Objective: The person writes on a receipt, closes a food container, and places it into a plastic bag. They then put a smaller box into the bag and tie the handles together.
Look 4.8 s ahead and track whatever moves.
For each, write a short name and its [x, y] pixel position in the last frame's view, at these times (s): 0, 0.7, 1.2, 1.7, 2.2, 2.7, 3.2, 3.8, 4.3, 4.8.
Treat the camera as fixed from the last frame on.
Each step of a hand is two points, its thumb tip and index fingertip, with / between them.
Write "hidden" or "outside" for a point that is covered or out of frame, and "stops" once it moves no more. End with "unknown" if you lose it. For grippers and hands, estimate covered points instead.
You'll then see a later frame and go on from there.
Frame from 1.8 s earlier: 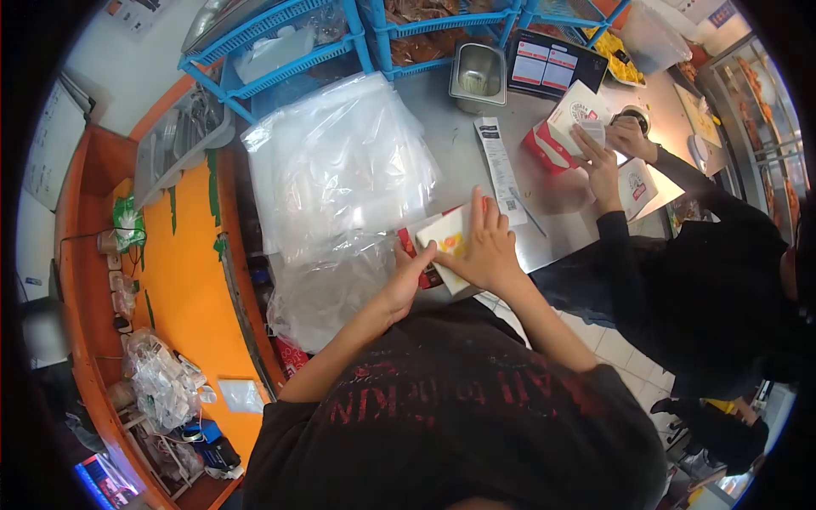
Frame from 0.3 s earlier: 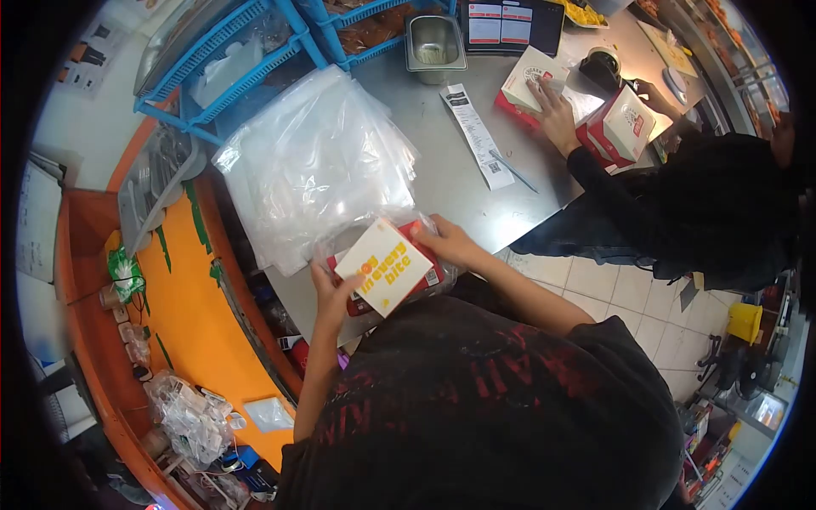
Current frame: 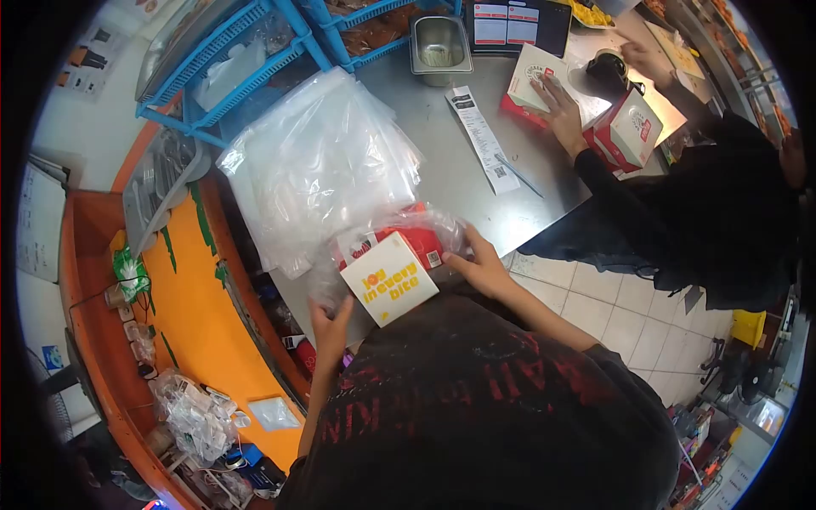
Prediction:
clear plastic carrier bag: [385, 258] [366, 271] [358, 248] [358, 248] [358, 248] [358, 248] [366, 264] [377, 245] [363, 259] [340, 315]
small clear plastic packet: hidden hidden hidden [227, 99] [227, 119] [248, 176] hidden hidden hidden hidden
small clear wrapped condiment: hidden hidden hidden hidden [254, 51] [221, 126] hidden hidden hidden hidden
left hand: [341, 300]/[326, 287] [263, 311]/[254, 316] [193, 237]/[193, 229] [224, 109]/[230, 112] [226, 129]/[225, 136] [231, 212]/[233, 200] [288, 216]/[305, 180] [314, 292]/[248, 245] [286, 312]/[271, 289] [283, 369]/[252, 346]
right hand: [450, 252]/[451, 225] [369, 155]/[354, 123] [223, 103]/[232, 81] [234, 89]/[229, 79] [225, 77]/[230, 70] [220, 150]/[214, 156] [363, 242]/[368, 231] [343, 239]/[346, 215] [448, 247]/[453, 206] [340, 374]/[294, 313]

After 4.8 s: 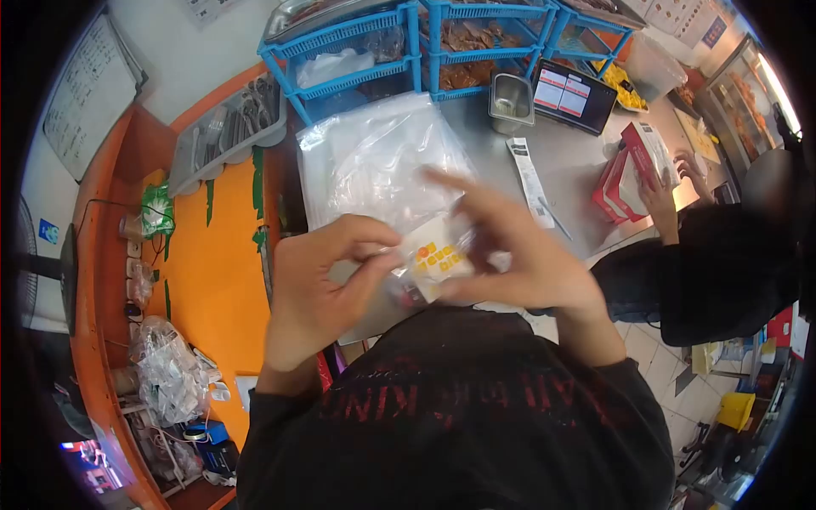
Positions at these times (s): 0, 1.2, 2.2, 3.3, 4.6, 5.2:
small white box with yellow lettering: [436, 258] [414, 253] [424, 258] [440, 253] [444, 250] [438, 265]
red food box: [414, 291] [443, 250] [454, 250] [473, 249] [478, 260] [485, 254]
clear plastic carrier bag: [427, 255] [390, 253] [418, 268] [435, 267] [434, 267] [432, 249]
left hand: [388, 262]/[388, 217] [424, 226]/[413, 238] [426, 248]/[423, 250] [442, 264]/[443, 254] [439, 257]/[438, 251] [446, 254]/[440, 245]
right hand: [454, 266]/[438, 202] [480, 231]/[484, 201] [517, 93]/[519, 91] [521, 86]/[522, 88] [480, 241]/[477, 233] [455, 256]/[454, 245]

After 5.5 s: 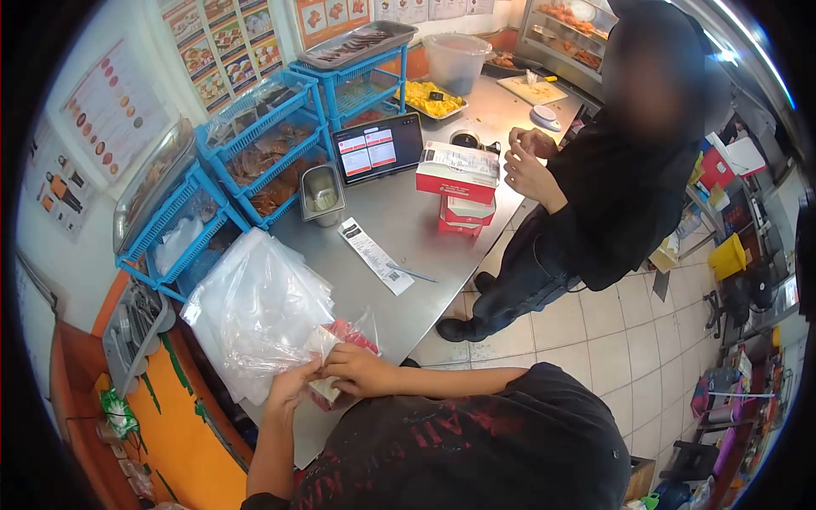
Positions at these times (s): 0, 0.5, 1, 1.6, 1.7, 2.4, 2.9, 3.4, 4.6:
red food box: [347, 349] [342, 350] [336, 377] [337, 375] [334, 377] hidden hidden hidden hidden
clear plastic carrier bag: [319, 357] [324, 357] [311, 366] [314, 366] [314, 369] [310, 380] [312, 387] [321, 380] [311, 383]
left hand: [317, 361]/[319, 355] [322, 356]/[329, 349] [324, 354]/[329, 351] [327, 359]/[333, 354] [329, 363]/[333, 357] [326, 368]/[326, 365] [324, 371]/[319, 369] [324, 378]/[320, 373] [320, 376]/[302, 368]
right hand: [337, 386]/[326, 378] [341, 367]/[333, 362] [340, 363]/[343, 366] [334, 360]/[339, 357] [333, 354]/[336, 351] [334, 349]/[335, 351] [326, 350]/[329, 353] [333, 354]/[334, 353] [334, 382]/[340, 375]

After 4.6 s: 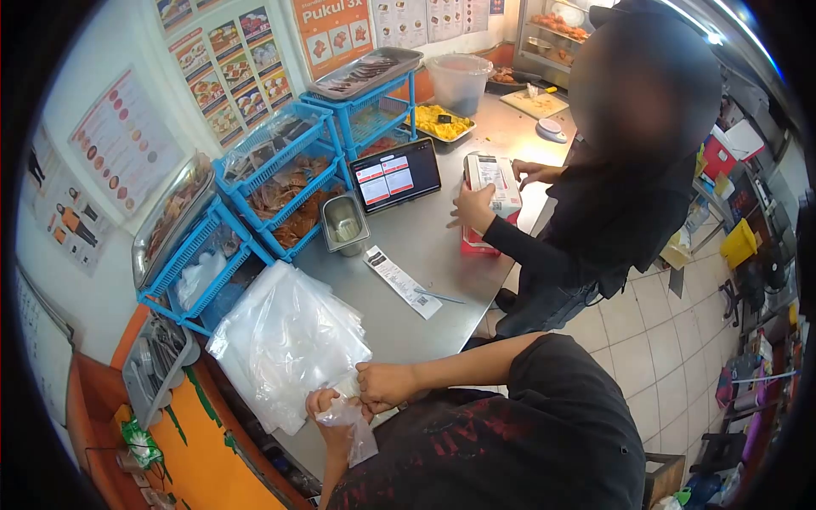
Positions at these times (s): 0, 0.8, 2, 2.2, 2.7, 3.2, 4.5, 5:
small white box with yellow lettering: [347, 388] [365, 390] [365, 390] [365, 390] [323, 418] hidden [314, 434] [314, 434]
red food box: hidden [388, 383] [388, 383] [388, 383] [350, 403] [347, 423] stops
clear plastic carrier bag: [349, 411] [358, 392] [358, 392] [358, 392] [322, 409] [309, 434] stops
long printed receipt: [402, 282] [402, 282] [402, 282] [402, 282] [402, 282] [292, 330] outside [165, 410]
left hand: [358, 403]/[339, 397] [365, 395]/[344, 372] unknown
right hand: [372, 408]/[378, 401] [395, 364]/[395, 361] [395, 362]/[395, 359] [397, 362]/[397, 360] [395, 337]/[397, 329] [331, 375]/[322, 348] [330, 347]/[325, 338] [458, 133]/[471, 120]

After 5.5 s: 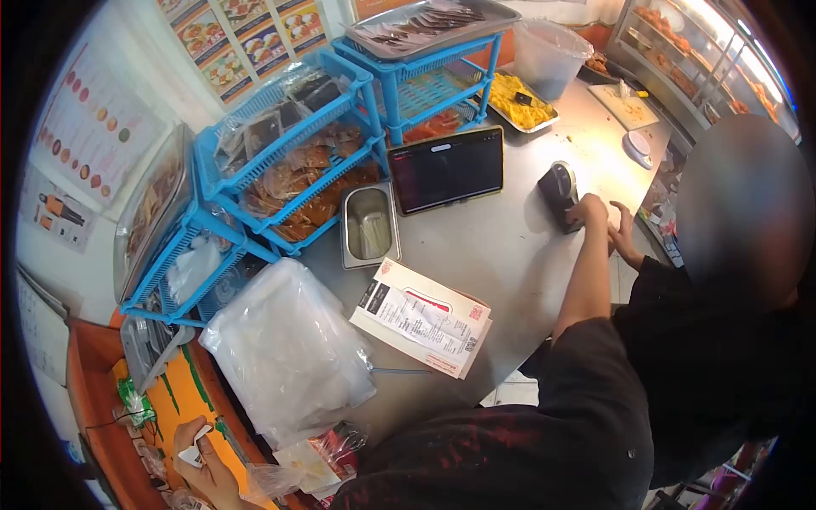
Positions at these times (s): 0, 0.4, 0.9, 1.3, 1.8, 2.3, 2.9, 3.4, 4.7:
long printed receipt: [194, 446] [206, 471] [298, 450] [369, 408] [384, 431] [359, 421] [295, 474] [304, 500] [286, 470]
black tape dispenser: [560, 195] [564, 211] [563, 213] [563, 213] [575, 206] [560, 208] stops
left hand: [196, 435]/[196, 423] [206, 455]/[212, 443] [256, 420]/[249, 400] [363, 354]/[354, 336] [379, 387]/[365, 349] [336, 385]/[324, 357] [285, 420]/[272, 401] [292, 446]/[275, 429] [250, 449]/[251, 446]
right hand: [570, 219]/[578, 211] [556, 214]/[571, 224] [559, 233]/[555, 237] [519, 262]/[515, 259] [568, 223]/[584, 217] [561, 223]/[556, 224] [563, 229]/[566, 233] [557, 225]/[558, 233] [330, 448]/[297, 419]

